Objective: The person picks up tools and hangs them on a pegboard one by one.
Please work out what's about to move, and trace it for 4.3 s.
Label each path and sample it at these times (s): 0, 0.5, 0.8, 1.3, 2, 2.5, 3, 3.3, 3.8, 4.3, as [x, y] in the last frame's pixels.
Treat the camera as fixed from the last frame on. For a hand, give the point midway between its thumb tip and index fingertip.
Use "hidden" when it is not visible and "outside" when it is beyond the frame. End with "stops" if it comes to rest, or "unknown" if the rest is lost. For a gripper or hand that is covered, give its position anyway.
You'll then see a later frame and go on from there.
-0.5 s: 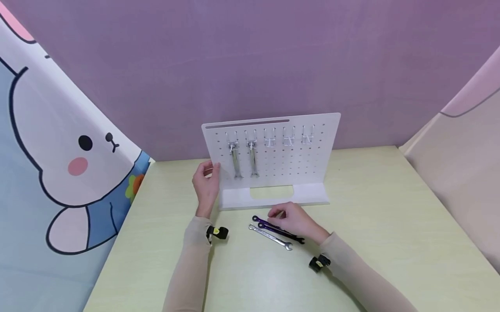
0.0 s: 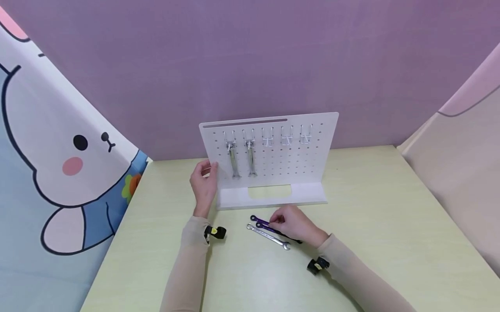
shorter dark purple combination wrench: [272, 224] [273, 225] [274, 226] [274, 226] [272, 220] [273, 216] [273, 214] [273, 213] [278, 200] [276, 187]
right hand: [268, 226] [270, 227] [271, 229] [271, 229] [269, 222] [269, 217] [268, 213] [269, 210] [273, 197] [271, 184]

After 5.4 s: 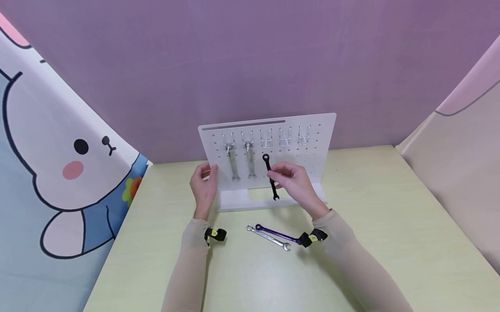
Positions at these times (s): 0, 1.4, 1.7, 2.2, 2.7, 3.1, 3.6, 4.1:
shorter dark purple combination wrench: [271, 177] [268, 169] [268, 169] [269, 168] [269, 166] stops
right hand: [267, 173] [265, 163] [265, 162] [266, 162] [265, 161] stops

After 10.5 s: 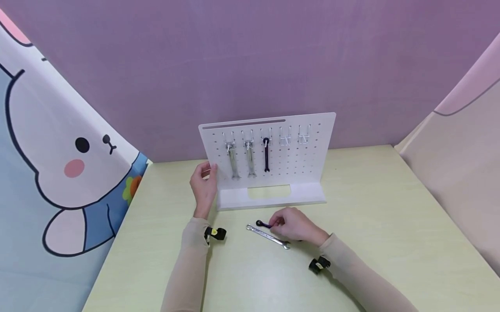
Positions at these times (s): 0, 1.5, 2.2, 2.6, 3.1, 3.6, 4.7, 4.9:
longer dark purple combination wrench: [278, 231] [276, 225] [273, 222] [274, 213] [274, 208] [277, 202] [281, 188] [282, 185]
right hand: [269, 231] [266, 222] [266, 216] [267, 207] [269, 201] [273, 195] [278, 182] [278, 178]

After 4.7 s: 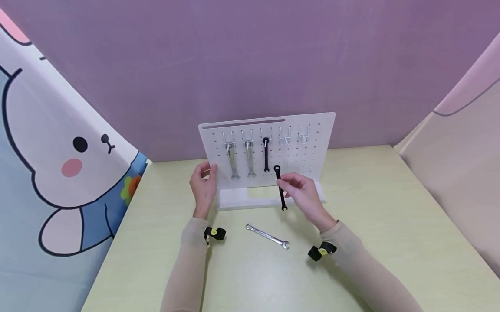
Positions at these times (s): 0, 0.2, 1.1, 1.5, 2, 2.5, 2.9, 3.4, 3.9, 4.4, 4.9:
longer dark purple combination wrench: [280, 188] [282, 185] [287, 174] [289, 169] [290, 168] [290, 166] [289, 166] [289, 166] [289, 164] stops
right hand: [277, 181] [278, 178] [284, 167] [286, 161] [287, 159] [287, 157] [287, 157] [287, 157] [287, 156] stops

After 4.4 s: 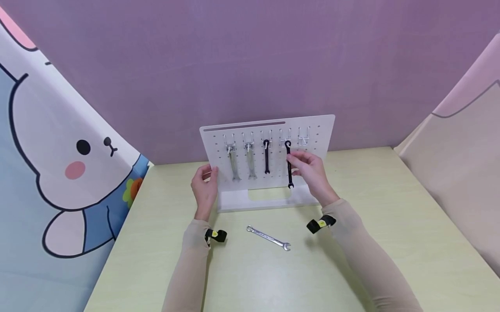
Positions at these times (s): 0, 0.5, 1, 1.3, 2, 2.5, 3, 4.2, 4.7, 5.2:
longer dark purple combination wrench: [289, 165] [289, 163] [288, 161] [287, 159] [285, 156] stops
right hand: [287, 156] [286, 154] [285, 153] [284, 154] [283, 154] [284, 154] [285, 158] [277, 189] [270, 205] [266, 221]

